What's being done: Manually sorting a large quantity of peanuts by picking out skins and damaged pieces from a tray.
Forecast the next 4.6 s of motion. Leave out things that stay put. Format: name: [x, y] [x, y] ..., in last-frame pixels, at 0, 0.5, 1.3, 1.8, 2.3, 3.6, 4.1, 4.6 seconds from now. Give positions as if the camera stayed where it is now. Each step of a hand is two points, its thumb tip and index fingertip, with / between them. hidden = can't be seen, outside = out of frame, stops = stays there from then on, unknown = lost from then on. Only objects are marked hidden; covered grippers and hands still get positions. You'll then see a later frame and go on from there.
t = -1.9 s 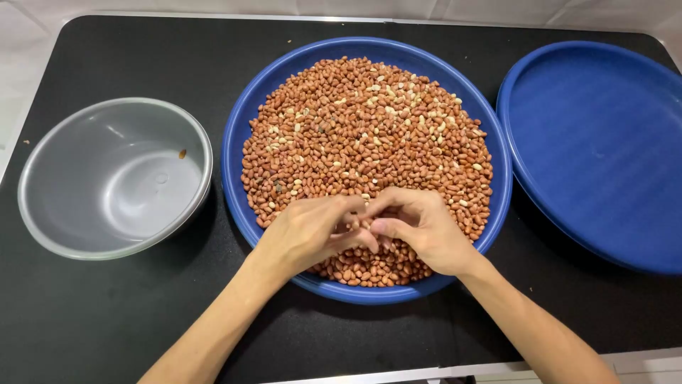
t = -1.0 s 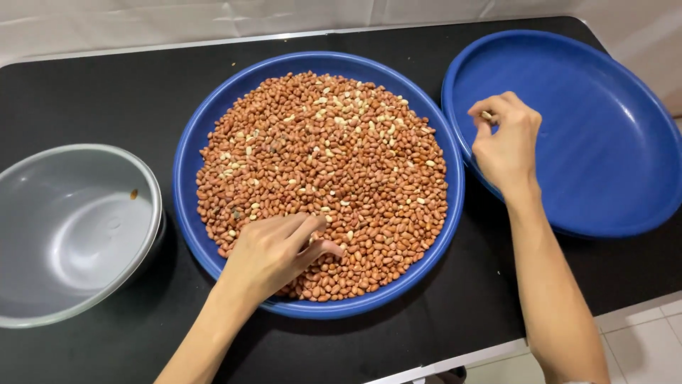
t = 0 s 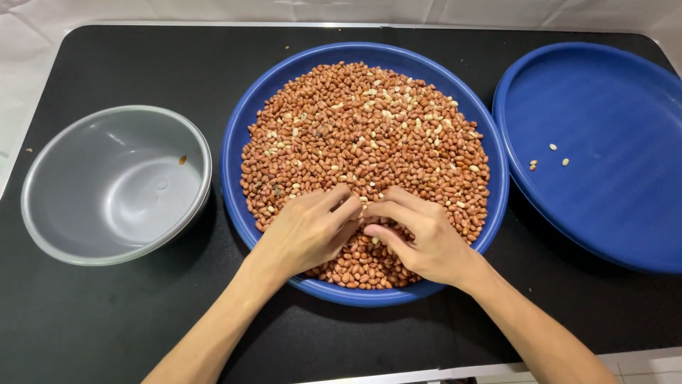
left hand: [357, 225]/[355, 218] [354, 226]/[360, 221] [355, 223]/[365, 218] [359, 219]/[367, 204] [358, 227]/[380, 223] [325, 201]/[352, 198] [342, 204]/[351, 194] [342, 209]/[351, 200]
right hand: [368, 223]/[359, 215] [371, 213]/[363, 215] [530, 131]/[535, 128] [477, 177]/[454, 158] [443, 188]/[417, 175] [424, 177]/[407, 177] [423, 178]/[408, 176] [433, 186]/[427, 182]

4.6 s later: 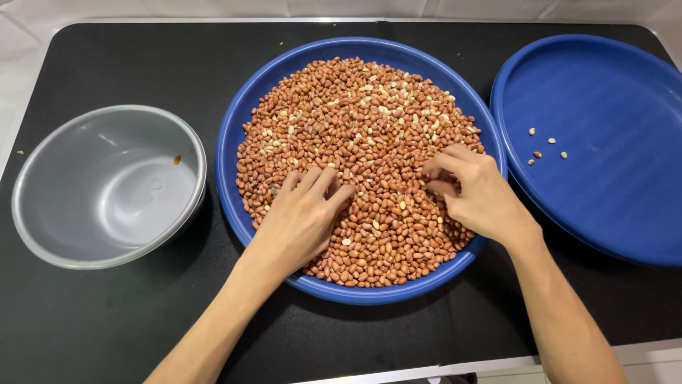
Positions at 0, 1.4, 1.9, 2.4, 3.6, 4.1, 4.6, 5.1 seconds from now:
small bunch of pale peanuts: hidden [407, 204] [377, 211] [379, 234] [526, 119] stops
left hand: [339, 208]/[348, 199] [343, 216]/[368, 206] [360, 218]/[373, 213] [377, 238]/[364, 208] [354, 222]/[356, 219] [343, 198]/[349, 196] [361, 211]/[352, 185] [345, 235]/[361, 193]
right hand: [431, 183]/[425, 179] [397, 203]/[406, 209] [381, 214]/[372, 206] [374, 237]/[371, 229] [449, 161]/[446, 125] [423, 179]/[409, 149] [404, 115]/[398, 95] [372, 99]/[368, 110]

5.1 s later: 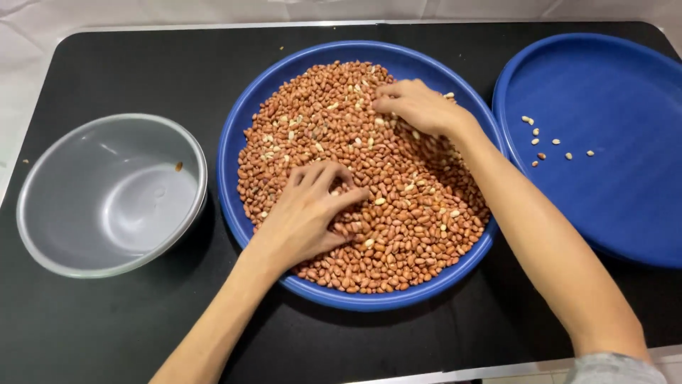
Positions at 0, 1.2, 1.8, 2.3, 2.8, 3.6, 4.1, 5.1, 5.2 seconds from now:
pale peanut kernel: hidden hidden hidden hidden [369, 215] [532, 117] [550, 165] stops
left hand: [349, 240]/[364, 197] [324, 189]/[347, 175] [346, 203]/[348, 197] [339, 223]/[344, 217] [360, 223]/[369, 209] [371, 233]/[375, 222] [333, 221]/[365, 210] [342, 222]/[366, 215] [343, 221]/[366, 214]
right hand: [375, 102]/[371, 112] [434, 167]/[399, 163] [383, 190]/[373, 185] [385, 195]/[381, 194] [370, 222]/[361, 214] [531, 128]/[527, 123] [455, 183]/[446, 166] [447, 177]/[443, 178] [446, 177]/[441, 177]

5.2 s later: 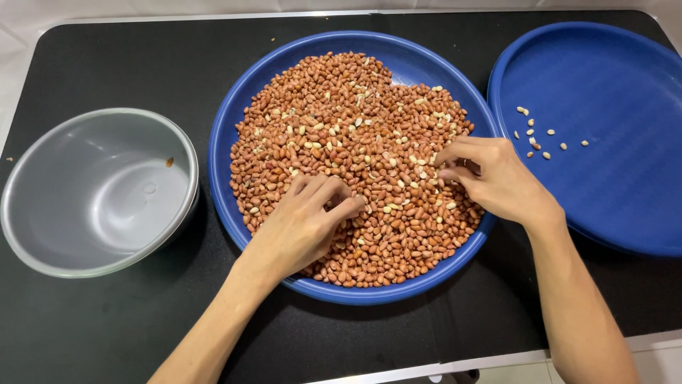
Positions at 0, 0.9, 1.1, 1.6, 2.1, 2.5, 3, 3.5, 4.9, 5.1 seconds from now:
pale peanut kernel: [440, 172] [475, 138] [521, 109] [538, 140] [559, 176] stops
left hand: [337, 216]/[360, 209] [321, 217]/[359, 207] [327, 221]/[356, 208] [327, 220]/[356, 205] [318, 210]/[360, 196] [317, 210]/[359, 198] [319, 209]/[362, 197] [323, 219]/[354, 193] [343, 201]/[353, 195] [337, 200]/[350, 195]
right hand: [440, 169]/[435, 170] [482, 139]/[474, 135] [529, 124]/[522, 121] [478, 162]/[462, 155] [443, 155]/[427, 155] [434, 162]/[417, 151] [439, 152]/[435, 142] [515, 120]/[510, 109] [415, 169]/[401, 160] [416, 168]/[405, 170]

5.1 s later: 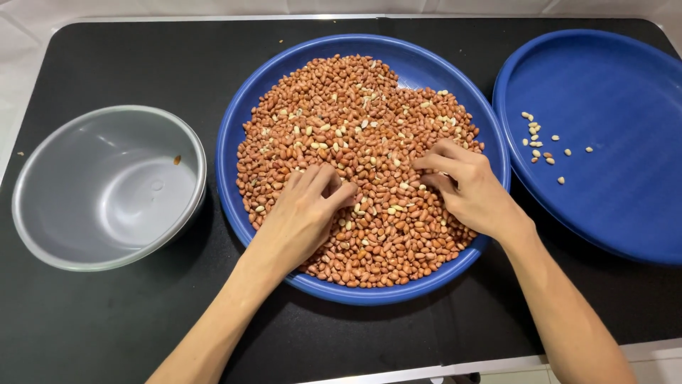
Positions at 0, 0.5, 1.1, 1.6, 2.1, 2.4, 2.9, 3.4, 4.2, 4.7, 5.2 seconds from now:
red-skinned peanut: hidden hidden hidden hidden hidden [165, 156] [107, 215] stops
left hand: [342, 200]/[355, 195] [313, 201]/[357, 181] [338, 188]/[348, 167] [355, 175]/[361, 164] [192, 145]/[194, 145] [157, 161]/[160, 147] [237, 149]/[237, 144] [341, 199]/[344, 177] [312, 202]/[337, 196] [326, 201]/[354, 190] [370, 227]/[377, 211]
right hand: [421, 170]/[410, 172] [433, 166]/[411, 169] [428, 161]/[409, 163] [429, 161]/[409, 164] [431, 166]/[414, 164] [430, 167]/[414, 164] [428, 168]/[412, 163] [427, 168]/[415, 166] [425, 167]/[417, 174] [426, 169]/[418, 169] [410, 184]/[401, 188]

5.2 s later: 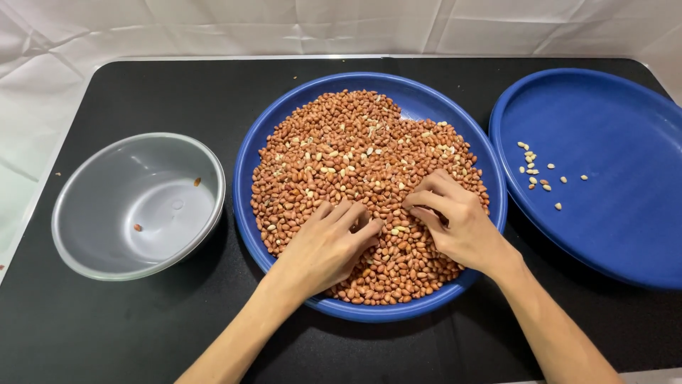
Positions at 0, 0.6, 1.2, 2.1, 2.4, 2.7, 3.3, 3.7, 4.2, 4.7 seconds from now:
blemished peanut kernel: hidden hidden hidden [390, 234] [387, 239] [387, 240] [509, 151] [526, 156] stops
left hand: [373, 243]/[380, 229] [371, 239]/[376, 233] [372, 238]/[379, 227] [375, 235]/[389, 216] [376, 237]/[389, 220] [378, 241]/[390, 221] [343, 242]/[342, 239] [331, 234]/[339, 236] [359, 246]/[366, 230] [356, 248]/[369, 237]
right hand: [410, 204]/[402, 208] [399, 226]/[393, 230] [393, 232]/[394, 242] [384, 232]/[371, 227] [392, 236]/[380, 233] [389, 237]/[377, 232] [514, 152]/[509, 146] [519, 157]/[515, 144] [456, 228]/[454, 215] [457, 219]/[448, 222]

